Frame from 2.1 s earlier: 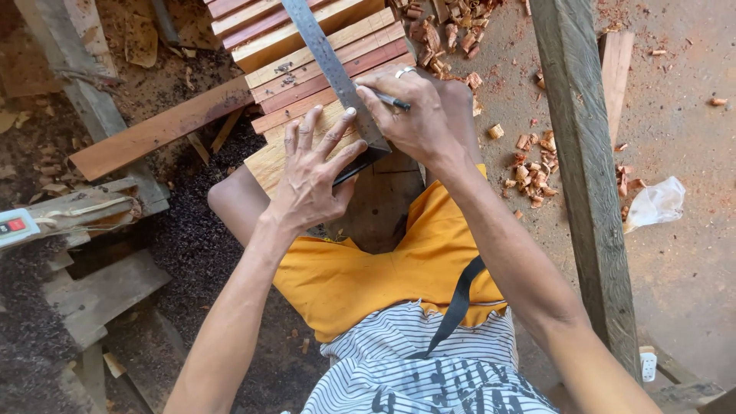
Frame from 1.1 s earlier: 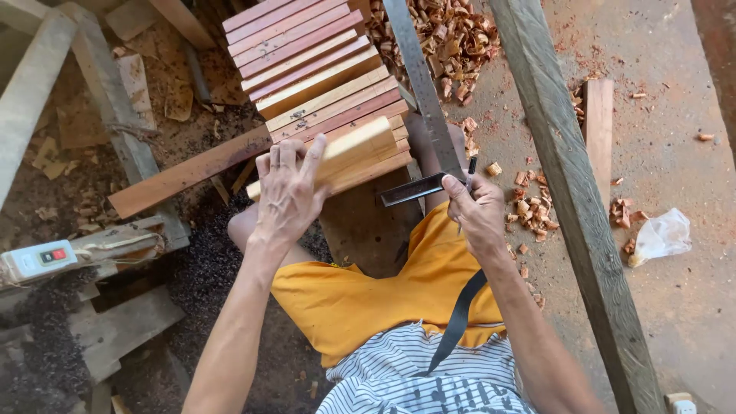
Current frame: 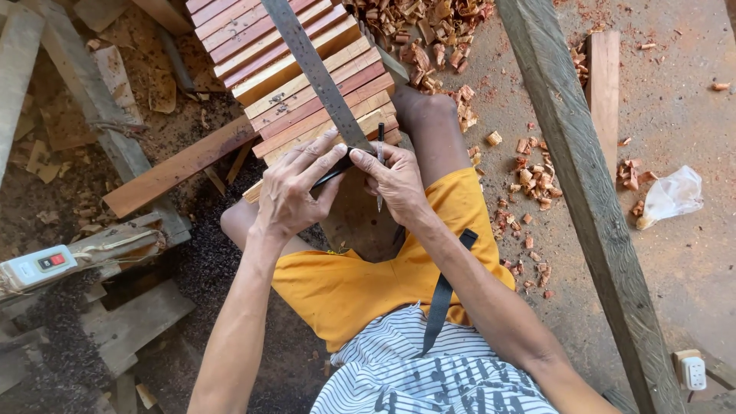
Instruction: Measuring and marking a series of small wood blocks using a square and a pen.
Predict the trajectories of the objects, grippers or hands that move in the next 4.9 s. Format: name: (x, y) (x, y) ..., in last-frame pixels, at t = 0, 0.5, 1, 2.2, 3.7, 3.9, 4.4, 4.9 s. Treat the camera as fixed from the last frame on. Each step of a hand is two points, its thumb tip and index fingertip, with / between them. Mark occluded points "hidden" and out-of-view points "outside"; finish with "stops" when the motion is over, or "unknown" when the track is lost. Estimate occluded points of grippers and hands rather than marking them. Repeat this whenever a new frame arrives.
steel try square with black handle: (319, 78) (320, 79) (321, 81) (325, 116) (342, 114) (342, 113) (342, 113) (330, 104)
silver pen with black cap: (381, 161) (381, 162) (381, 164) (407, 189) (415, 204) (415, 203) (413, 202) (392, 147)
pale yellow wood block: (316, 158) (315, 156) (315, 157) (335, 172) (316, 182) (315, 182) (315, 183) (311, 177)
left hand: (338, 176)/(342, 146) (341, 177)/(342, 145) (341, 178)/(345, 148) (331, 207)/(310, 158) (357, 202)/(356, 165) stops
right hand: (357, 153)/(356, 159) (359, 152)/(355, 157) (360, 153)/(353, 156) (377, 189)/(373, 190) (388, 204)/(385, 205) (387, 203)/(384, 205) (387, 199)/(385, 205) (400, 145)/(396, 135)

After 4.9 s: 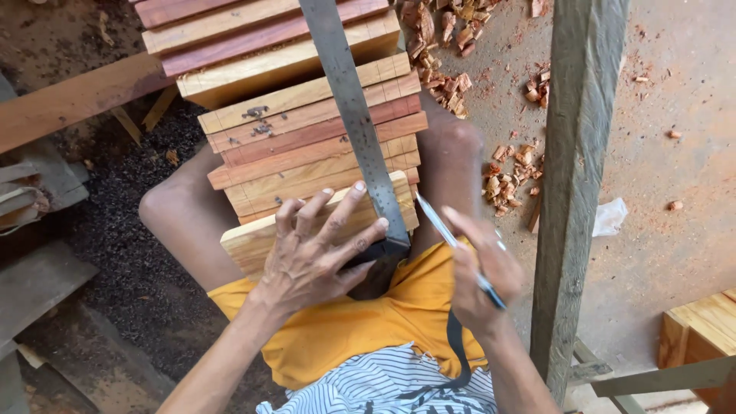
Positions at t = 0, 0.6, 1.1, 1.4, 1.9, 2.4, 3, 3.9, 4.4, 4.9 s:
steel try square with black handle: (359, 129) (367, 145) (546, 185) (604, 214) (567, 221) (572, 227) (542, 218) (512, 222) (511, 227) (522, 237)
silver pen with black cap: (458, 250) (478, 315) (553, 293) (591, 325) (573, 313) (574, 326) (556, 316) (544, 317) (542, 321) (548, 330)
pale yellow wood block: (320, 227) (323, 233) (333, 232) (329, 217) (358, 296) (334, 288) (312, 336) (279, 349) (287, 275) (285, 219)
left hand: (371, 265)/(384, 226) (372, 266)/(388, 230) (364, 258)/(372, 203) (354, 247)/(366, 180) (432, 294)/(293, 240) (407, 281)/(264, 269) (292, 321)/(282, 293) (234, 352)/(182, 281) (204, 299)/(222, 252) (224, 268)/(210, 246)
right hand: (476, 263)/(460, 226) (444, 287)/(443, 287) (530, 272)/(521, 274) (583, 296)/(572, 294) (558, 291)/(547, 288) (565, 301)/(553, 295) (543, 293)/(531, 288) (528, 294)/(518, 292) (525, 298)/(514, 292) (530, 307)/(517, 303)

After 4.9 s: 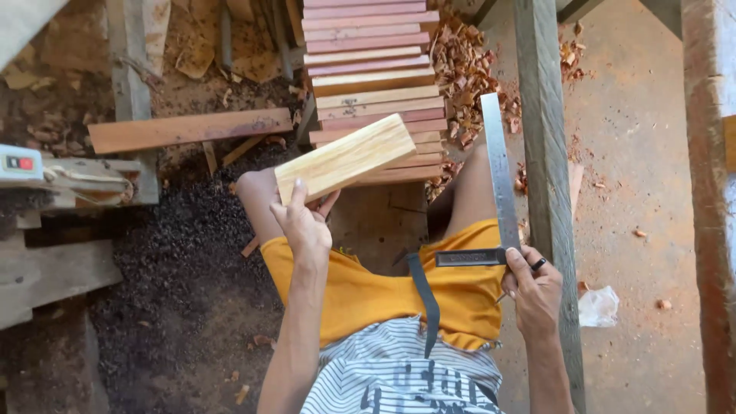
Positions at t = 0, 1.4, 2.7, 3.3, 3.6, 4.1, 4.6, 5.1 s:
steel try square with black handle: (504, 193) (451, 174) (391, 197) (373, 167) stops
silver pen with black cap: (529, 274) (473, 253) (434, 213) (429, 202) (421, 144) (408, 180) stops
pale yellow wood block: (345, 159) (363, 191) (346, 180) (333, 164) stops
left hand: (298, 177)/(287, 172) (292, 224)/(311, 193) (329, 188)/(330, 185) (338, 168)/(332, 151) (341, 173)/(333, 152) stops
right hand: (513, 252)/(504, 254) (462, 232)/(455, 238) (412, 211)/(419, 216) (411, 190)/(410, 198) (438, 131)/(419, 146) (398, 182)/(400, 171) stops

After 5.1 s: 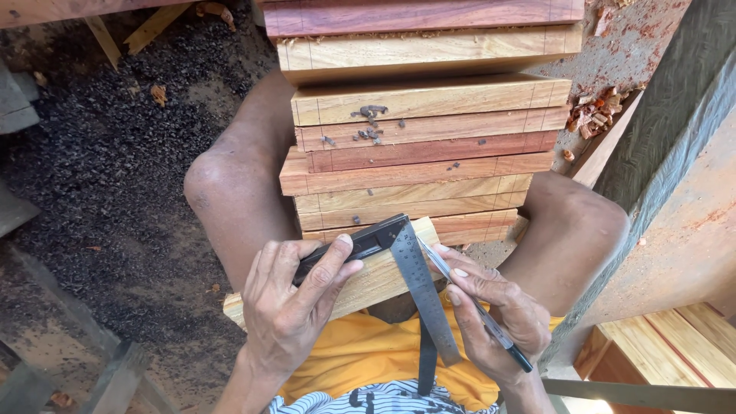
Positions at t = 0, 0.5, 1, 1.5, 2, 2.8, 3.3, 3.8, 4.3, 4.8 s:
steel try square with black handle: (420, 281) (422, 279) (434, 306) (535, 330) (646, 355) (403, 218) (412, 197) (424, 220) (433, 257) (394, 311)
silver pen with black cap: (474, 305) (482, 312) (506, 339) outside outside (456, 322) (455, 320) (530, 375) outside outside
pale yellow wood block: (345, 278) (348, 278) (354, 302) outside (342, 288) (339, 316) (336, 298) (332, 295) (332, 304) (296, 249)
left hand: (355, 267)/(349, 236) (359, 264)/(350, 236) (359, 273)/(350, 248) outside (365, 319)/(385, 306) (393, 362)/(426, 350) (386, 348)/(415, 332) (386, 354)/(422, 342) (393, 371)/(433, 362) (342, 380)/(342, 379)
right hand: (453, 283)/(462, 273) (456, 282)/(460, 269) (480, 325)/(475, 302) outside outside (420, 323)/(411, 312) (420, 318)/(408, 307) (510, 353)/(472, 337) outside/(508, 406) outside/(531, 392)

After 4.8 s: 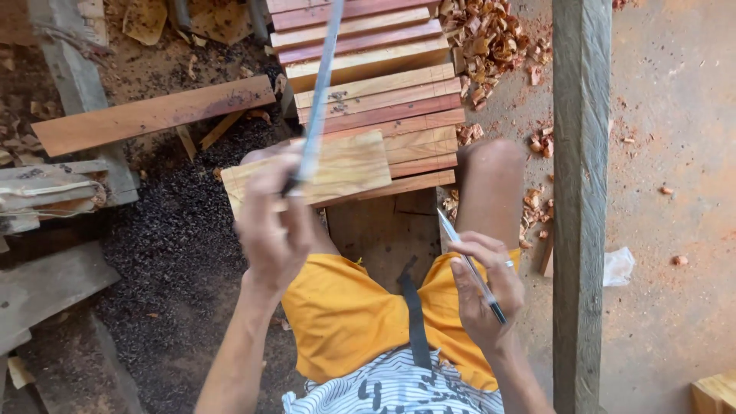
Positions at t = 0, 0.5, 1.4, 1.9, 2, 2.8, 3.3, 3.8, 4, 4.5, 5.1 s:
steel try square with black handle: (317, 109) (238, 196) (250, 195) (250, 196) (250, 195) (250, 195) (250, 196) (250, 196) (250, 196) (250, 196) (244, 197)
silver pen with black cap: (471, 267) (494, 249) (435, 202) (431, 202) (430, 202) (422, 201) (420, 201) (419, 201) (419, 201) (418, 200) (408, 200)
left hand: (301, 183)/(297, 164) (173, 218)/(164, 228) (191, 212)/(183, 223) (195, 213)/(186, 224) (195, 214)/(186, 225) (192, 213)/(184, 225) (194, 214)/(185, 227) (193, 214)/(184, 225) (193, 214)/(185, 226) (194, 214)/(184, 227) (188, 217)/(180, 228)
right hand: (459, 258)/(458, 237) (469, 220)/(463, 206) (410, 181)/(406, 173) (407, 181)/(402, 172) (407, 181)/(402, 172) (397, 185)/(398, 174) (396, 186)/(395, 175) (395, 185)/(392, 175) (395, 185)/(392, 175) (393, 183)/(397, 175) (385, 181)/(387, 174)

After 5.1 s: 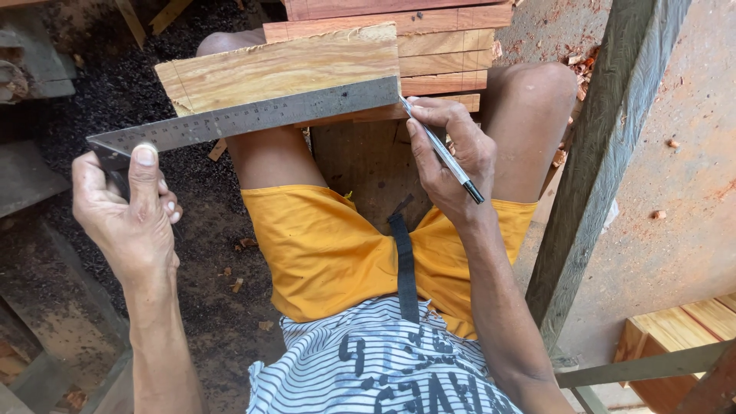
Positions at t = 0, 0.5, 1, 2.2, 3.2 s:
steel try square with black handle: (224, 122) (231, 86) (332, 47) (353, 3) (350, 12)
silver pen with black cap: (442, 149) (450, 122) (445, 88) (459, 76) (453, 96)
pale yellow wood block: (279, 74) (279, 74) (285, 87) (296, 74) (294, 77)
left hand: (145, 143)/(135, 156) (254, 224)/(246, 213) (350, 168)/(365, 146) (348, 138)/(374, 118) (345, 139)/(369, 118)
right hand: (414, 122)/(419, 112) (413, 101)/(423, 108) (404, 72)/(412, 83) (421, 65)/(431, 75) (423, 101)/(414, 97)

